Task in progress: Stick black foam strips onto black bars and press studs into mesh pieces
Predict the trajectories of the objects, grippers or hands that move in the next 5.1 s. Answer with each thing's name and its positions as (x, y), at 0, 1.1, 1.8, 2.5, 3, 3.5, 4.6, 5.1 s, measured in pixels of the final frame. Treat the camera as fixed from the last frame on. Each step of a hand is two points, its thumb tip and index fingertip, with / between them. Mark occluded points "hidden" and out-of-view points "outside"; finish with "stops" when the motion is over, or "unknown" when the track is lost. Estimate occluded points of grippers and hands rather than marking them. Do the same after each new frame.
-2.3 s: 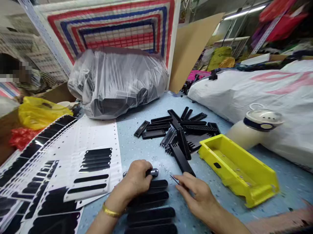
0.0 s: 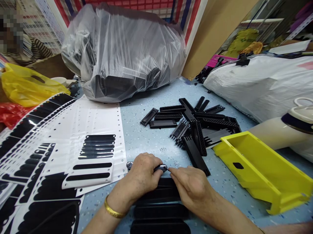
left hand: (161, 171)/(164, 171) (158, 173)/(164, 173) (161, 173)/(166, 169) (161, 172)/(165, 167) (156, 172)/(159, 166) (156, 172)/(160, 169) (156, 171)/(159, 169) (146, 169)/(154, 156)
right hand: (178, 173)/(168, 178) (172, 168)/(168, 177) (173, 166)/(173, 173) (168, 167)/(170, 176) (165, 168)/(167, 173) (166, 167)/(169, 172) (162, 164)/(172, 176) (156, 165)/(163, 174)

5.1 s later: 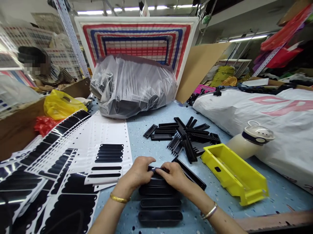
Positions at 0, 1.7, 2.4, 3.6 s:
bunch of foam-covered black bars: (159, 197) (156, 201) (157, 212) (152, 202)
left hand: (149, 171)/(155, 162) outside/(161, 231) outside (166, 205)/(158, 194)
right hand: (157, 169)/(162, 176) (153, 206)/(155, 187) (149, 210)/(157, 195) (156, 193)/(161, 194)

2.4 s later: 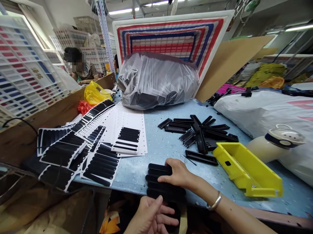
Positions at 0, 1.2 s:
bunch of foam-covered black bars: (164, 184) (162, 174)
left hand: (162, 193)/(162, 202) (174, 173)/(168, 168)
right hand: (159, 179)/(166, 172) (166, 168)/(170, 171)

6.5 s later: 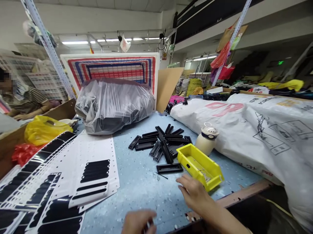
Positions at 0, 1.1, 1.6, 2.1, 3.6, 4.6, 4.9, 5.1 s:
thin black pick tool: (163, 176) (185, 185) stops
black mesh bar: (169, 168) (144, 177) (145, 185) hidden (141, 190) stops
black mesh bar: hidden hidden hidden hidden (141, 166) (137, 178) (139, 176) (141, 183)
black mesh bar: hidden hidden hidden hidden (133, 159) (136, 166) (135, 171) (139, 177)
right hand: (181, 187)/(176, 188) (192, 188)/(187, 182) (159, 149)/(162, 150) (153, 152)/(152, 150) (149, 168)/(152, 169) (140, 158)/(141, 157) (141, 162)/(146, 166) (142, 166)/(151, 172)

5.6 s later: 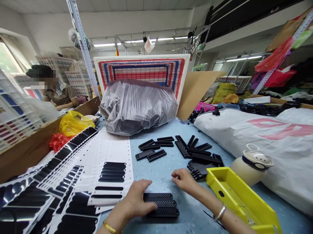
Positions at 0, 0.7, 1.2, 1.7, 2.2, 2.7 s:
black mesh bar: (156, 155) (157, 168) (156, 180) (155, 182) (157, 186) (156, 190)
black mesh bar: (145, 154) (145, 154) (145, 154) (147, 152) (157, 176) (155, 183)
left hand: (151, 204)/(152, 182) (147, 172)/(147, 171) (145, 179)/(141, 184) (144, 156)/(142, 153) (146, 180)/(148, 177) (146, 178)/(144, 186)
right hand: (170, 177)/(172, 179) (163, 163)/(164, 162) (163, 171)/(166, 173) (158, 183)/(159, 184) (165, 165)/(166, 172) (161, 178)/(171, 185)

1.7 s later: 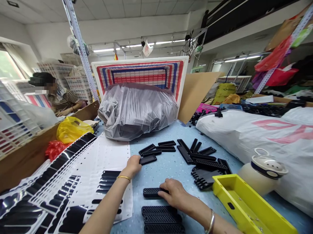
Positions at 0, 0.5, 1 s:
black mesh bar: (156, 193) (159, 197) (158, 202)
black mesh bar: (147, 159) (158, 186) (157, 195)
left hand: (144, 163)/(142, 160) (147, 191)/(149, 187) (147, 189)/(144, 198)
right hand: (159, 194)/(161, 195) (167, 173)/(168, 181) (163, 189)/(174, 197)

